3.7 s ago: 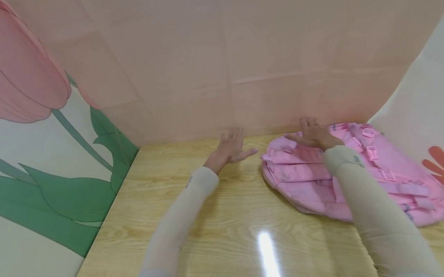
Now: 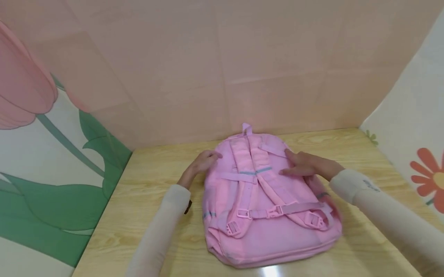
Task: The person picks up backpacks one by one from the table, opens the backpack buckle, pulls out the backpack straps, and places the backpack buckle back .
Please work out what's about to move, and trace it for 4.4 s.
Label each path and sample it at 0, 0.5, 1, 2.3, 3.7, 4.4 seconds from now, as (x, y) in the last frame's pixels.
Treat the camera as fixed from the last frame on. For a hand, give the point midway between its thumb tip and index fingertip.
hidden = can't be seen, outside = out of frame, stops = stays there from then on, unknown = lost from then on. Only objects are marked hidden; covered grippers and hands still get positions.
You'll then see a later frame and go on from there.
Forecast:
pink backpack: (267, 199) (261, 199) (258, 198) stops
left hand: (227, 157) (224, 157) (225, 153) (266, 210) stops
right hand: (291, 161) (288, 162) (289, 164) (276, 210) stops

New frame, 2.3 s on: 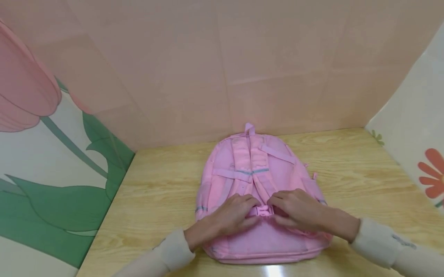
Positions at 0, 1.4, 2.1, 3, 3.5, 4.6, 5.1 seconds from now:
left hand: (269, 212) (268, 210) (266, 210) (267, 212) (272, 223) (269, 191) (274, 198)
right hand: (279, 212) (277, 210) (278, 210) (286, 209) (285, 206) (280, 202) (280, 202)

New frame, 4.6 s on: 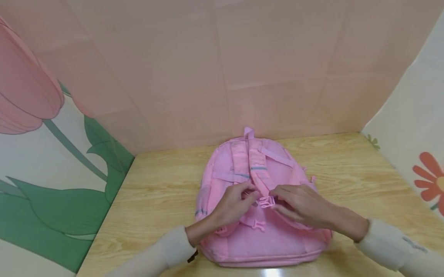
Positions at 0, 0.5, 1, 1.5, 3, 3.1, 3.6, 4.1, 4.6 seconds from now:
left hand: (268, 193) (273, 200) (275, 203) (277, 201) (278, 203) (278, 203) (279, 205) stops
right hand: (280, 203) (280, 204) (281, 207) (290, 206) (290, 209) (292, 209) (289, 210) (290, 213) (293, 213)

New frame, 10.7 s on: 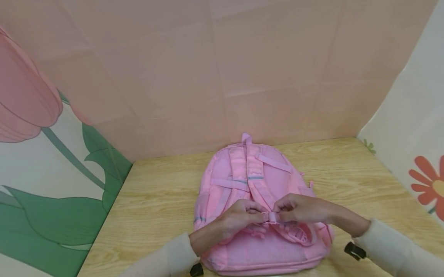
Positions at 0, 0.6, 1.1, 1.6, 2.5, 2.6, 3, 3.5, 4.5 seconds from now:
right hand: (287, 222) (287, 220) (288, 220) (285, 222) (287, 221) (286, 221) (285, 220) (287, 220) (284, 213)

